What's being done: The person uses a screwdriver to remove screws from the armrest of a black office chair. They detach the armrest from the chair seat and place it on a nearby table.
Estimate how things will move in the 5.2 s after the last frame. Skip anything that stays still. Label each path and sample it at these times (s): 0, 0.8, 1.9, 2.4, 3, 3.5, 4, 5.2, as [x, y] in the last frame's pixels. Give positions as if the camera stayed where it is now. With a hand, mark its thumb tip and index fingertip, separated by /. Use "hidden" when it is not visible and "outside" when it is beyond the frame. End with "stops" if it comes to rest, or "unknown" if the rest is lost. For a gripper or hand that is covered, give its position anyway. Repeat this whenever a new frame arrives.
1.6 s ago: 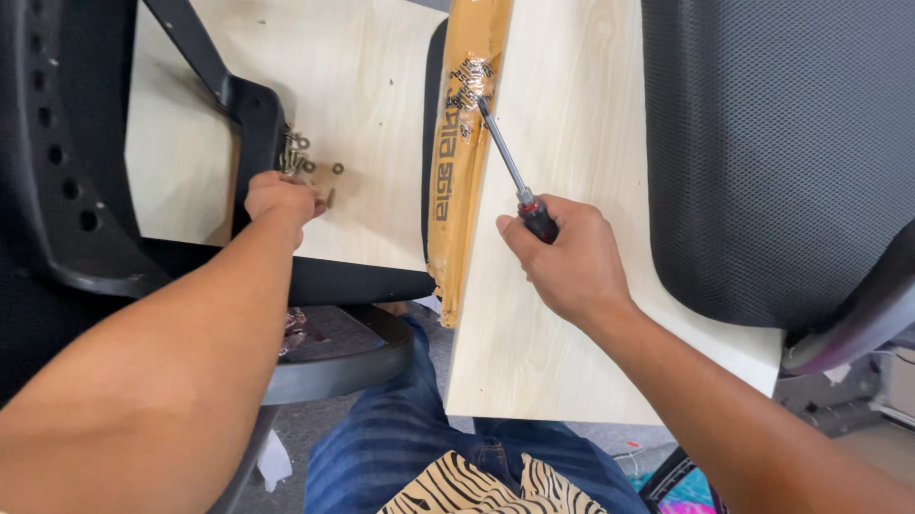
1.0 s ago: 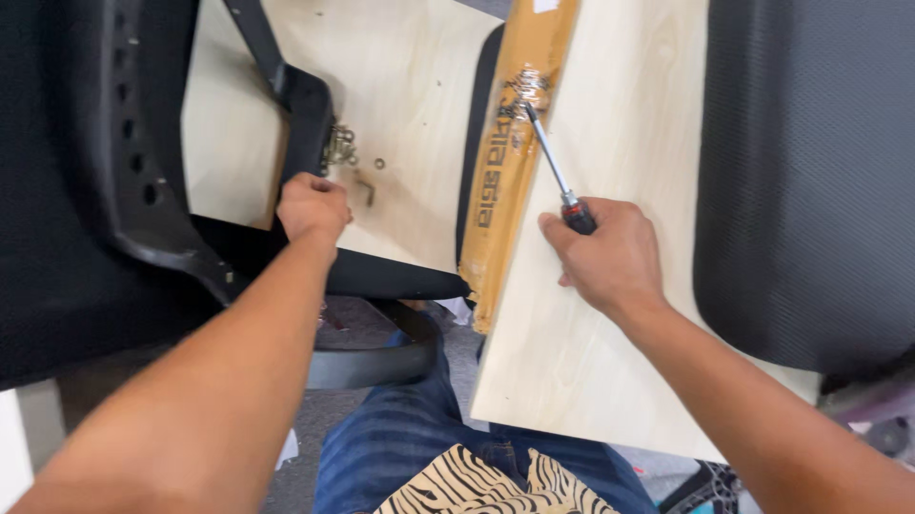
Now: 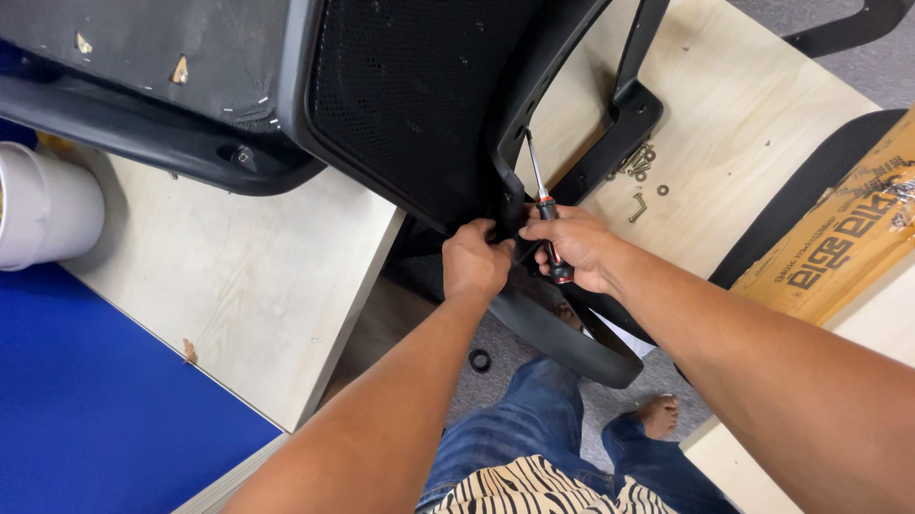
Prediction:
screwdriver with black and red handle: [546, 207] [546, 214] outside outside outside outside outside outside
left hand: [510, 241]/[493, 224] [499, 240]/[496, 229] [604, 187]/[608, 185] [564, 218]/[562, 203] outside unknown
right hand: [523, 232]/[530, 223] [523, 238]/[521, 227] [876, 313]/[865, 303] [862, 316]/[855, 326] outside outside outside unknown

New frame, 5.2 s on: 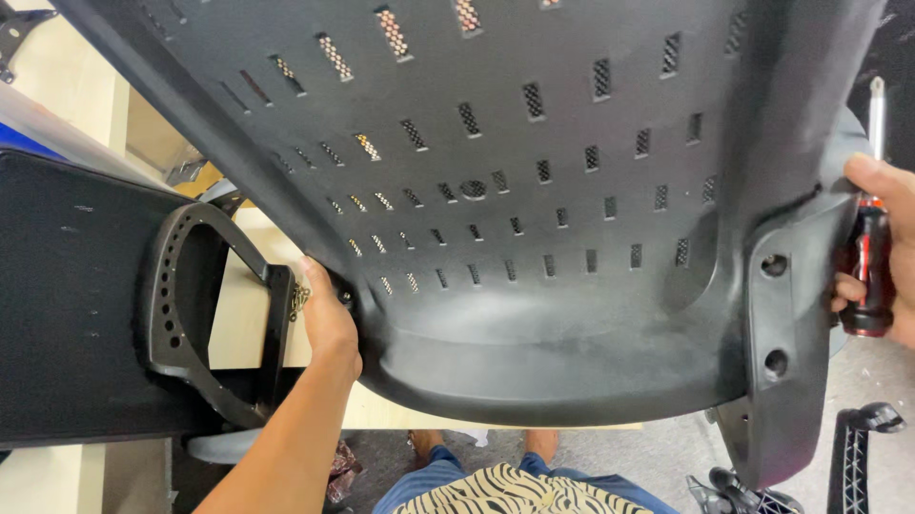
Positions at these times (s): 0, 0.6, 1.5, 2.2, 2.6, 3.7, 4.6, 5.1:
screwdriver with black and red handle: [872, 214] [841, 194] [748, 201] [733, 208] [743, 210] [718, 236] [731, 244] [838, 282]
black office chair with slotted plastic back and one armrest: [486, 186] [549, 148] [472, 211] [457, 207] [475, 169] [482, 173] [515, 176] [501, 177]
left hand: [305, 258]/[337, 273] [380, 247]/[395, 297] [366, 335]/[359, 352] [365, 341]/[344, 353] [348, 288]/[325, 303] [537, 253]/[489, 248] [703, 302]/[689, 313] [703, 311]/[695, 323]
right hand: [868, 178]/[811, 234] [804, 154]/[764, 194] [706, 214]/[708, 253] [696, 219]/[683, 252] [709, 221]/[705, 267] [702, 240]/[699, 264] [763, 287]/[724, 258] [845, 292]/[851, 260]

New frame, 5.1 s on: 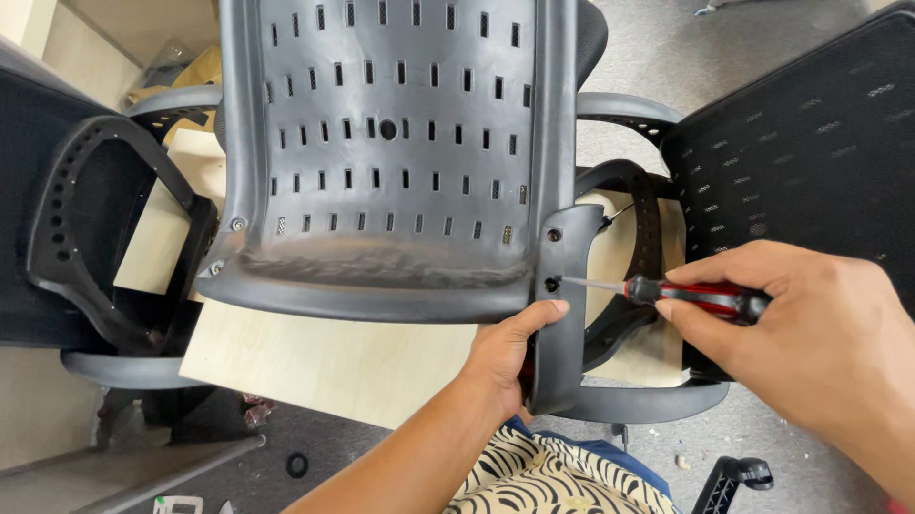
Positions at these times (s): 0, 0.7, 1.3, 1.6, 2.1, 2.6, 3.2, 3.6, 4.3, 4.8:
screwdriver with black and red handle: [658, 291] [609, 289] [598, 255] [610, 274] [593, 287] [623, 272] [620, 280] [603, 292] [613, 286] [601, 277]
left hand: [561, 306]/[564, 320] [566, 312]/[555, 301] [565, 310]/[562, 307] [572, 313]/[562, 302] [569, 321]/[563, 326] [564, 320]/[554, 315] [560, 315]/[554, 316] [562, 313]/[548, 304] [559, 313]/[546, 302] [562, 330]/[544, 313]
right hand: [658, 301]/[675, 272] [561, 290]/[608, 271] [559, 255]/[605, 240] [601, 209]/[601, 250] [581, 218]/[614, 289] [592, 254]/[671, 277] [612, 292]/[628, 256] [593, 262]/[638, 261] [576, 281]/[577, 261] [561, 233]/[591, 255]

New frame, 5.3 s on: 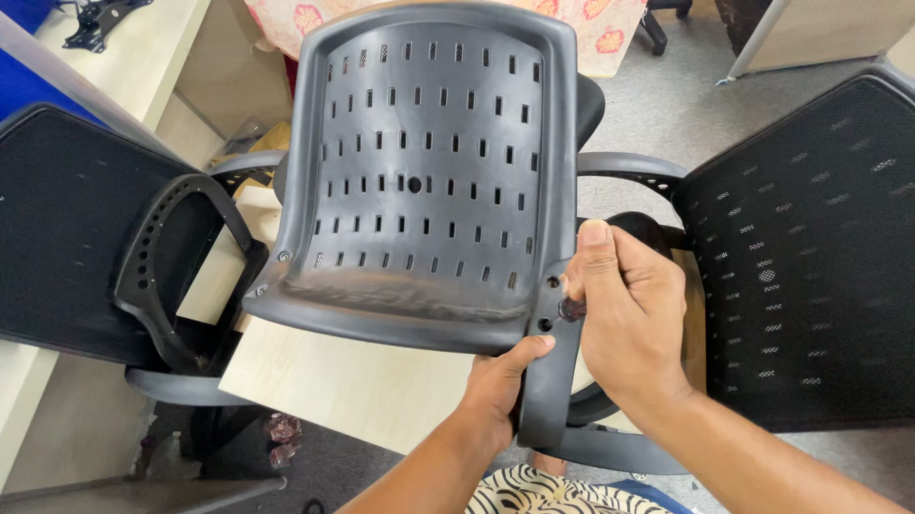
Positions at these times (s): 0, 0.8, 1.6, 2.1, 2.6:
screwdriver with black and red handle: [575, 304] [566, 303] [557, 305] [558, 305] [567, 283]
right hand: [590, 229]/[577, 288] [555, 268]/[559, 310] [539, 229]/[561, 296] [552, 231]/[553, 293] [538, 253]/[605, 260]

